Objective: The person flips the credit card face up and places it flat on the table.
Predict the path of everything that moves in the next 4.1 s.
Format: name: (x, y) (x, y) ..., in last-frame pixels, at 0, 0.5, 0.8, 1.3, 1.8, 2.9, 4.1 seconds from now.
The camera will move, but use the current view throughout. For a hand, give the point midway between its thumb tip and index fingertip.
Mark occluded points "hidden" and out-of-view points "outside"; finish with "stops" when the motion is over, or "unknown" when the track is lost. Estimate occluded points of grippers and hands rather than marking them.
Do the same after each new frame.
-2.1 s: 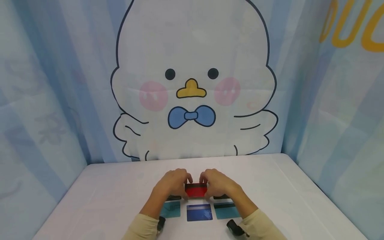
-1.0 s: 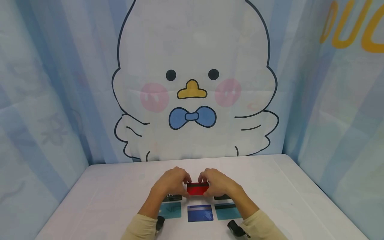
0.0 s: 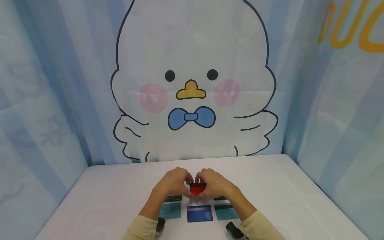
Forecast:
right hand: (198, 189) (197, 188) (196, 188) (197, 186) (197, 180) (199, 180) (202, 190)

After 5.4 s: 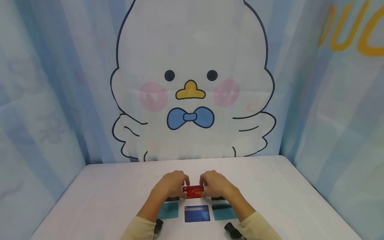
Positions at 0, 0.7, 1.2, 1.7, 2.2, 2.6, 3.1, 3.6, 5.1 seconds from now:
dark blue VIP card: (197, 213) (197, 213) (197, 213) (197, 214) (197, 213) (197, 209) (195, 205) (195, 202) (198, 200)
left hand: (189, 191) (190, 209) (190, 212) (189, 213) (189, 212) (190, 210) (189, 205) (189, 203) (194, 200)
right hand: (202, 190) (203, 211) (205, 212) (204, 212) (204, 212) (205, 209) (203, 204) (203, 203) (197, 200)

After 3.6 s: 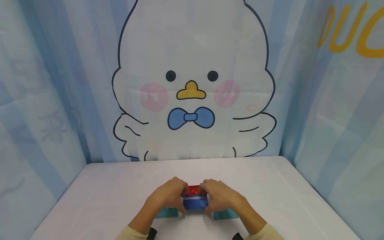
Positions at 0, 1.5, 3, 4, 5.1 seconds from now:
dark blue VIP card: (195, 202) (198, 199) (198, 189) (194, 186) (194, 198)
left hand: (189, 203) (194, 200) (191, 195) (190, 191) (189, 199)
right hand: (203, 202) (197, 199) (197, 187) (199, 183) (201, 198)

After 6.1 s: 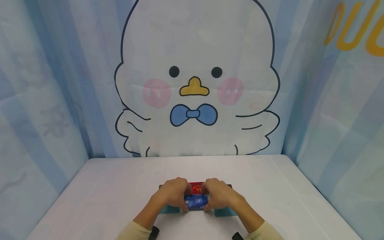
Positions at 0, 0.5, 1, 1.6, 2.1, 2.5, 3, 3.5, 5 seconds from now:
plain black card: (229, 186) (229, 186) (229, 186) (229, 186) (229, 186) (229, 186) (229, 186) (228, 183) (227, 178)
left hand: (192, 201) (193, 201) (193, 202) (193, 202) (193, 198) (198, 191) (211, 187) (217, 188) (215, 186)
right hand: (203, 201) (203, 202) (204, 202) (203, 202) (206, 197) (214, 190) (229, 187) (230, 189) (229, 185)

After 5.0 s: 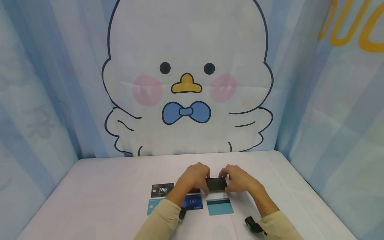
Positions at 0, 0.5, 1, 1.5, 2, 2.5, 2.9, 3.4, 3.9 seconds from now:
plain black card: (217, 184) (216, 182) (214, 180) (214, 180) (214, 181) (215, 181) (215, 181) (215, 178) (215, 176)
left hand: (209, 185) (211, 183) (210, 181) (211, 181) (213, 180) (213, 181) (214, 179) (213, 176) (212, 174)
right hand: (223, 184) (223, 183) (222, 181) (219, 181) (217, 181) (216, 181) (216, 180) (217, 179) (217, 170)

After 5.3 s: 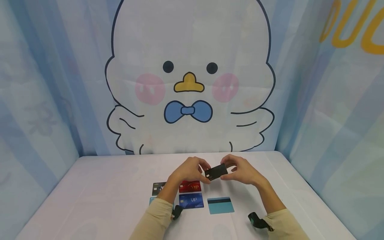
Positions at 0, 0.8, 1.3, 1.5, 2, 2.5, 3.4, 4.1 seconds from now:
plain black card: (216, 172) (215, 178) (214, 181) stops
left hand: (212, 175) (211, 180) (210, 182) (210, 182) (210, 183) (210, 183) (210, 183) (211, 187)
right hand: (221, 169) (222, 177) (221, 181) (221, 182) (221, 182) (221, 183) (221, 182) (222, 186)

